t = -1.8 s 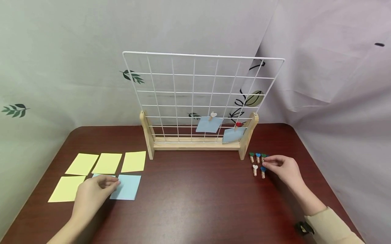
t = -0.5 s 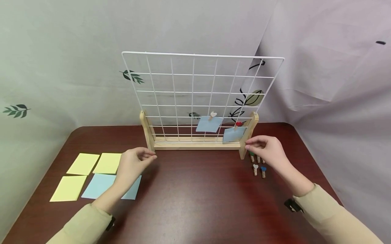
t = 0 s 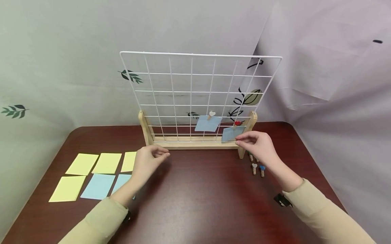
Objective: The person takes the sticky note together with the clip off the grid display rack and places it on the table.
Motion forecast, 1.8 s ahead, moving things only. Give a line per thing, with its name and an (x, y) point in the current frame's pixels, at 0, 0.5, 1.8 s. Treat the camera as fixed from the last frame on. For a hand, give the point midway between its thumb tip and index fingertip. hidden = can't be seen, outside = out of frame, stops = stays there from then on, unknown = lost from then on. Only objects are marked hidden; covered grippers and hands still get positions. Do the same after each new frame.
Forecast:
left hand: (164, 154) (177, 148) unknown
right hand: (235, 142) (228, 135) unknown

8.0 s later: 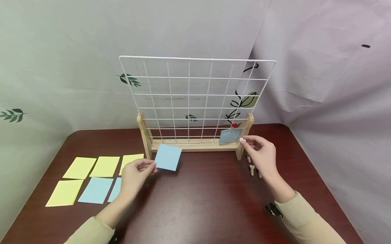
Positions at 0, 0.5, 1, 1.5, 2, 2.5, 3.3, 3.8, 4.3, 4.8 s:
blue sticky note: (168, 157) (159, 164) (156, 170) (156, 176) stops
white heart wooden clip: (241, 142) (246, 148) (252, 156) (259, 161) (263, 166) (264, 170) stops
left hand: (151, 165) (142, 173) (140, 180) (139, 185) (138, 190) (137, 189) (137, 189) (140, 186) (147, 181) (153, 177)
right hand: (240, 140) (246, 146) (252, 153) (260, 158) (264, 164) (264, 169) (264, 170) (266, 170) (268, 164) (265, 154)

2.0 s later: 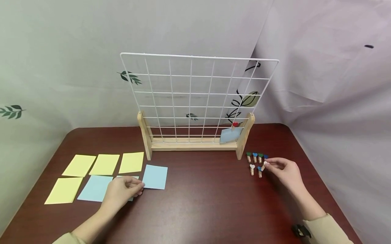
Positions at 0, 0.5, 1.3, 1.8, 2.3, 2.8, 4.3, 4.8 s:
left hand: (138, 188) (136, 188) (136, 187) (140, 184) (146, 180) (153, 175) (186, 158) (196, 154)
right hand: (265, 164) (265, 169) (265, 170) (266, 170) (269, 164) (266, 154) (249, 137) (242, 133)

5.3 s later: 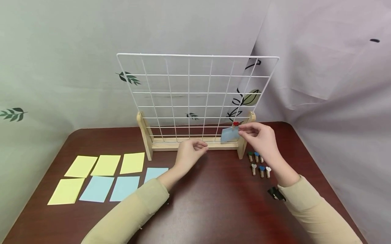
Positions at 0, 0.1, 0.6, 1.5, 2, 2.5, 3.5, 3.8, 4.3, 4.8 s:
left hand: (205, 148) (206, 147) (212, 142) (219, 139) stops
right hand: (238, 130) (238, 129) (237, 129) (237, 129) (236, 126) (235, 124) stops

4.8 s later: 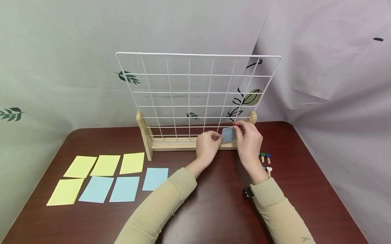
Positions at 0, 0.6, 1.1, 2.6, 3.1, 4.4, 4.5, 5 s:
blue sticky note: (230, 134) (229, 135) (229, 135) (232, 135) (229, 136) (204, 148) (202, 149) (194, 157)
red heart wooden clip: (236, 126) (235, 126) (235, 126) (238, 125) (239, 128) (244, 138) (245, 140) (251, 145)
left hand: (220, 137) (220, 137) (220, 138) (220, 138) (216, 140) (190, 154) (188, 155) (180, 163)
right hand: (233, 124) (233, 124) (233, 124) (236, 122) (239, 125) (243, 138) (244, 139) (251, 143)

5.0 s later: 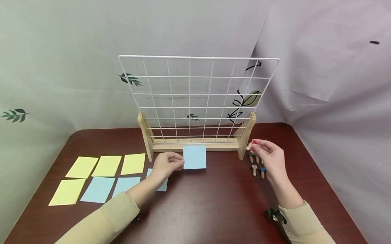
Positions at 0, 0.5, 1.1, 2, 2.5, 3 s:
blue sticky note: (195, 157) (188, 163) (187, 167) (184, 170) (183, 171) hidden
red heart wooden clip: (251, 145) (257, 152) (269, 158) (281, 169) (277, 174) hidden
left hand: (180, 163) (174, 168) (172, 172) (169, 176) (167, 177) unknown
right hand: (251, 144) (257, 151) (268, 157) (279, 168) (277, 173) unknown

